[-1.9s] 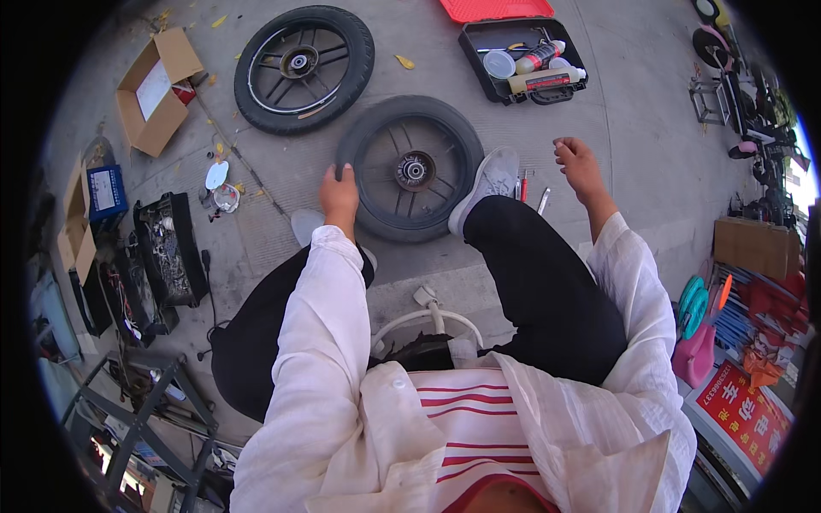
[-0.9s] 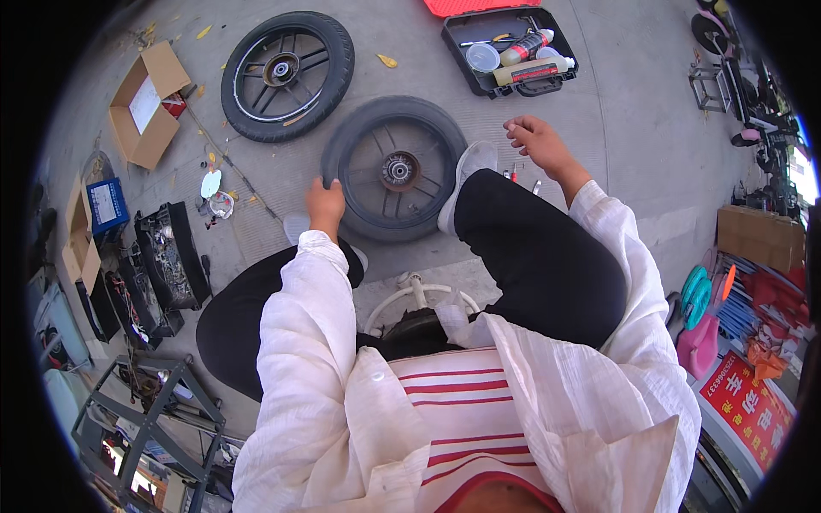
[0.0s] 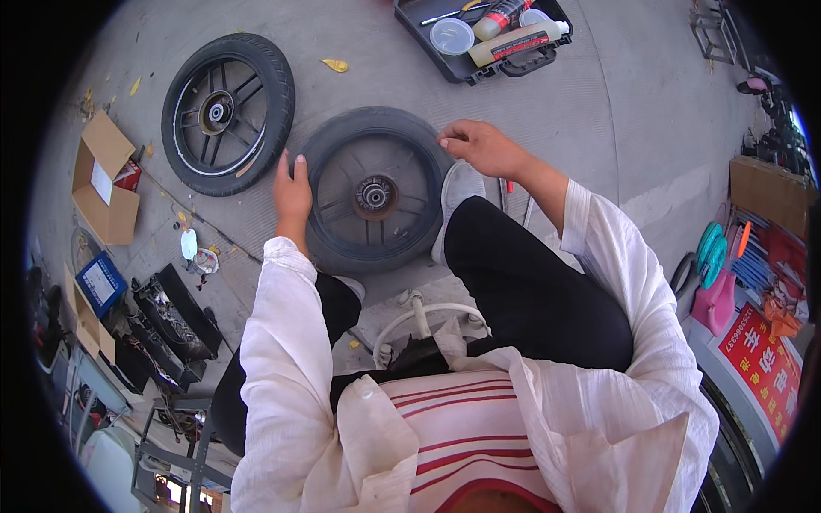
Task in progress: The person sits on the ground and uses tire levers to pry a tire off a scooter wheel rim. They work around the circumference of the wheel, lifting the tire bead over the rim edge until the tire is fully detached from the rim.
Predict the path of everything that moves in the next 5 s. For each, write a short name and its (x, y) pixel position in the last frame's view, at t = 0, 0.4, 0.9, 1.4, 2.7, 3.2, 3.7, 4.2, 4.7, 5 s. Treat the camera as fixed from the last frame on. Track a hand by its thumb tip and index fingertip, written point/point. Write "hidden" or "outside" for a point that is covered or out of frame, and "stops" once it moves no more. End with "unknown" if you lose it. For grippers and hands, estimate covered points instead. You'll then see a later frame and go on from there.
scooter wheel with dusty grey tire: (375, 191) (374, 191) (376, 196) (375, 198) (376, 208) stops
left hand: (300, 157)/(286, 152) (307, 149)/(295, 144) (343, 139)/(315, 132) (347, 142)/(331, 141) (302, 226)/(311, 232) (250, 288)/(365, 177) (198, 374)/(366, 242) (208, 379)/(255, 185) (243, 333)/(173, 254) (183, 313)/(168, 246)
right hand: (444, 141)/(442, 140) (433, 129)/(435, 129) (371, 126)/(380, 104) (357, 139)/(364, 122) (656, 93)/(609, 79) (693, 382)/(475, 430) (446, 483)/(312, 379) (489, 391)/(290, 378) (521, 333)/(319, 404) (787, 254)/(734, 196)

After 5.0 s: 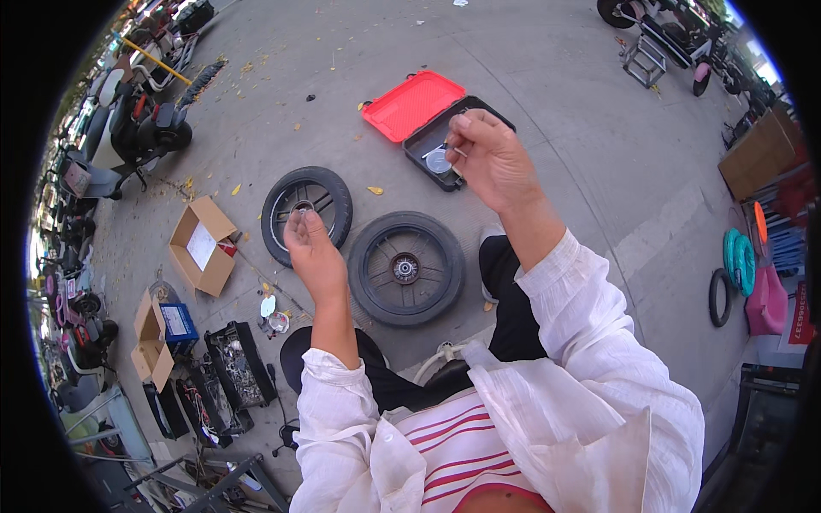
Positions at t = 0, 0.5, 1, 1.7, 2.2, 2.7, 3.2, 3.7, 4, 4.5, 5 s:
scooter wheel with dusty grey tire: (405, 268) (405, 268) (405, 268) (405, 268) (405, 268) (405, 268) (405, 268) (405, 268) (405, 268) (405, 261) (412, 248)
left hand: (310, 210)/(300, 210) (337, 214)/(331, 201) (379, 238)/(412, 198) (300, 230)/(364, 187) (302, 229)/(348, 193) (313, 219)/(330, 209) (336, 225)/(368, 208) (298, 234)/(315, 234) (339, 289)/(345, 304) (366, 284)/(370, 293) (390, 251)/(360, 247)
right hand: (485, 108)/(463, 121) (548, 104)/(459, 98) (423, 172)/(382, 165) (369, 277)/(347, 232) (371, 282)/(343, 244) (384, 218)/(380, 212) (362, 317)/(331, 235) (427, 125)/(431, 120) (454, 143)/(452, 138) (442, 151)/(444, 143) (435, 149)/(444, 138)

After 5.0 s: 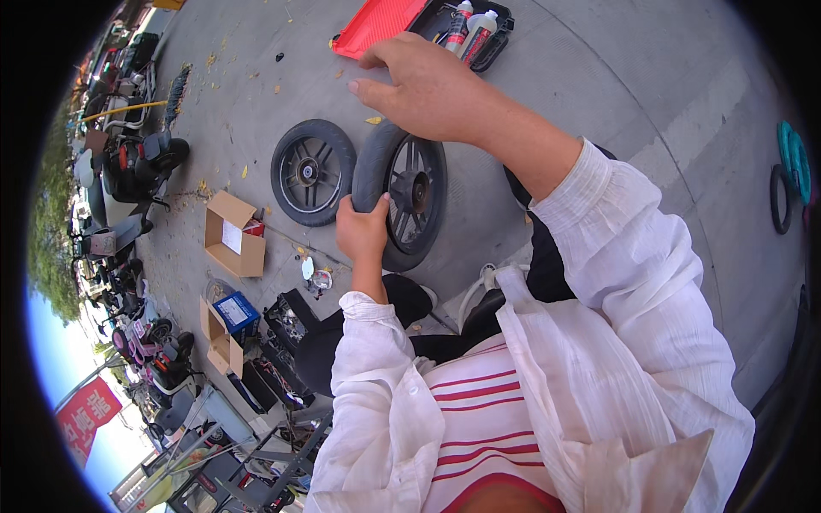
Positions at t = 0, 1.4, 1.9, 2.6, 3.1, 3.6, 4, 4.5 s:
scooter wheel with dusty grey tire: (399, 194) (394, 235) (387, 242) (382, 233) (380, 240) (364, 246) (381, 225) (381, 224)
left hand: (387, 196)/(357, 200) (405, 247)/(369, 229) (400, 258)/(362, 227) (387, 233)/(355, 223) (384, 263)/(350, 239) (378, 264)/(343, 241) (389, 231)/(357, 213) (383, 225)/(357, 213)
right hand: (355, 89)/(373, 64) (434, 179)/(413, 171) (420, 203)/(376, 169) (404, 203)/(386, 177) (439, 202)/(408, 175) (397, 218)/(362, 200) (414, 194)/(383, 161) (397, 204)/(383, 176)

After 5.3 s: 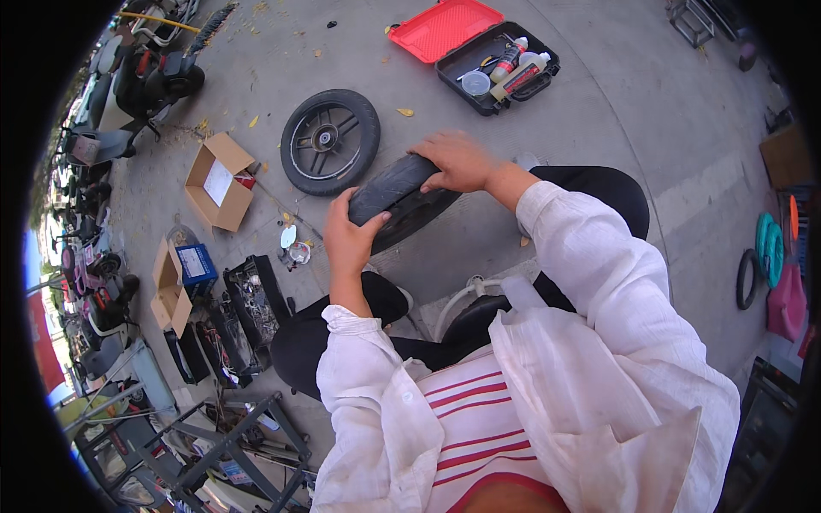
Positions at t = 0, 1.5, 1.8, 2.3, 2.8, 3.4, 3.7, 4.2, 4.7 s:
scooter wheel with dusty grey tire: (402, 200) (411, 194) (404, 203) (417, 195) (417, 193) (412, 185) (410, 192) (405, 188) (394, 166)
left hand: (388, 216)/(356, 190) (403, 212)/(371, 183) (391, 220)/(363, 190) (408, 205)/(379, 180) (393, 195)/(357, 174) (423, 224)/(377, 213) (409, 223)/(371, 202) (405, 215)/(364, 193) (393, 171)/(364, 150)
right hand: (427, 190)/(413, 153) (442, 195)/(429, 160) (425, 205)/(413, 164) (431, 195)/(426, 160) (422, 196)/(432, 165) (429, 193)/(433, 159) (422, 203)/(387, 169) (421, 200)/(407, 164) (414, 160)/(405, 125)

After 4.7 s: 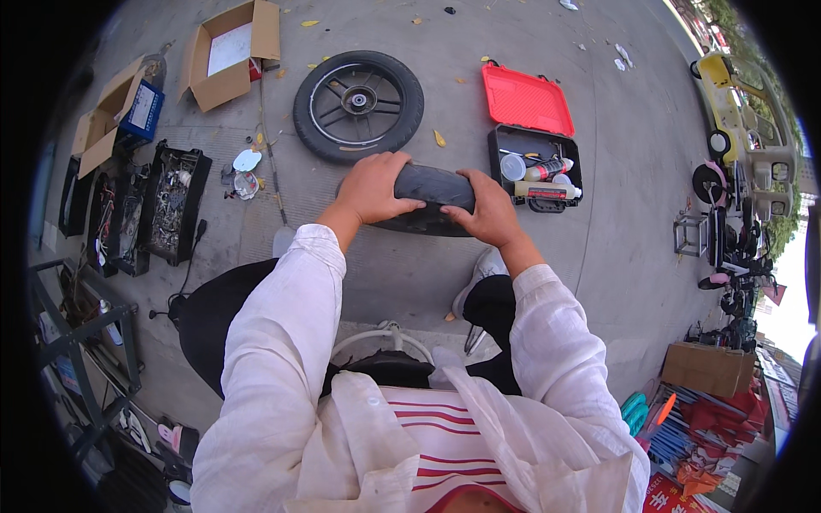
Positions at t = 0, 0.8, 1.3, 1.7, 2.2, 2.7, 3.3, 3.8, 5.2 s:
scooter wheel with dusty grey tire: (421, 199) (416, 195) (414, 197) (411, 200) (404, 203) (399, 227) (415, 245) (394, 242) (413, 249)
left hand: (416, 202)/(407, 160) (418, 196)/(408, 165) (412, 200)/(404, 169) (408, 201)/(399, 172) (356, 207)/(348, 162) (369, 241)/(367, 190) (408, 255)/(400, 218) (347, 249)/(344, 202) (400, 257)/(396, 220)
right hand: (443, 209)/(461, 173) (441, 201)/(460, 176) (438, 204)/(456, 181) (433, 204)/(452, 184) (454, 241)/(472, 196) (441, 243)/(451, 209) (442, 257)/(457, 227) (435, 271)/(455, 235) (425, 267)/(447, 232)

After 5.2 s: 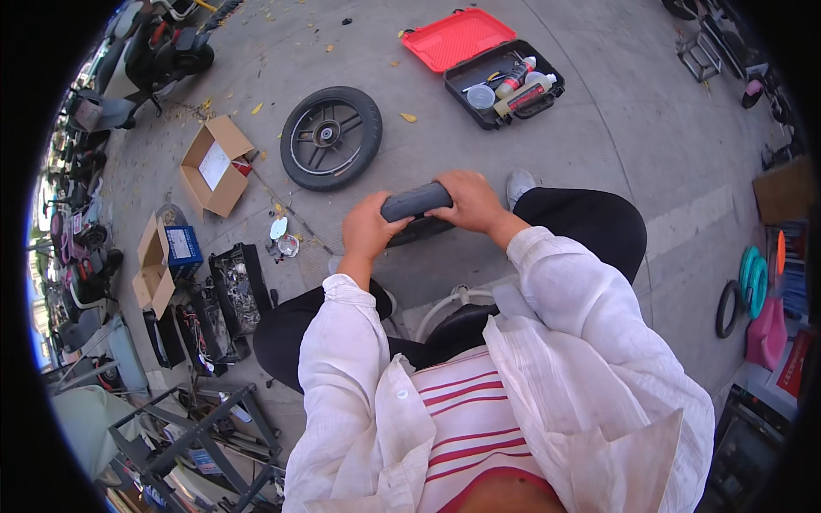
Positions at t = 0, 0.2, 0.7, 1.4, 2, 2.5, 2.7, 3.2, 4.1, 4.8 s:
scooter wheel with dusty grey tire: (416, 210) (398, 217) (385, 213) (413, 211) (392, 213) (407, 212) (409, 210) (422, 192) (416, 163) (432, 156)
left hand: (409, 223)/(389, 197) (368, 239)/(349, 208) (362, 242)/(340, 206) (407, 228)/(392, 195) (367, 233)/(347, 197) (403, 229)/(387, 195) (399, 223)/(391, 185) (413, 235)/(372, 211) (379, 162)/(364, 144) (419, 159)/(393, 132)
right hand: (433, 219)/(434, 180) (436, 221)/(436, 179) (431, 217)/(415, 176) (429, 221)/(428, 188) (433, 220)/(426, 188) (425, 223)/(424, 190) (422, 224)/(433, 193) (432, 187)/(423, 197) (528, 258)/(535, 255) (548, 244)/(551, 242)

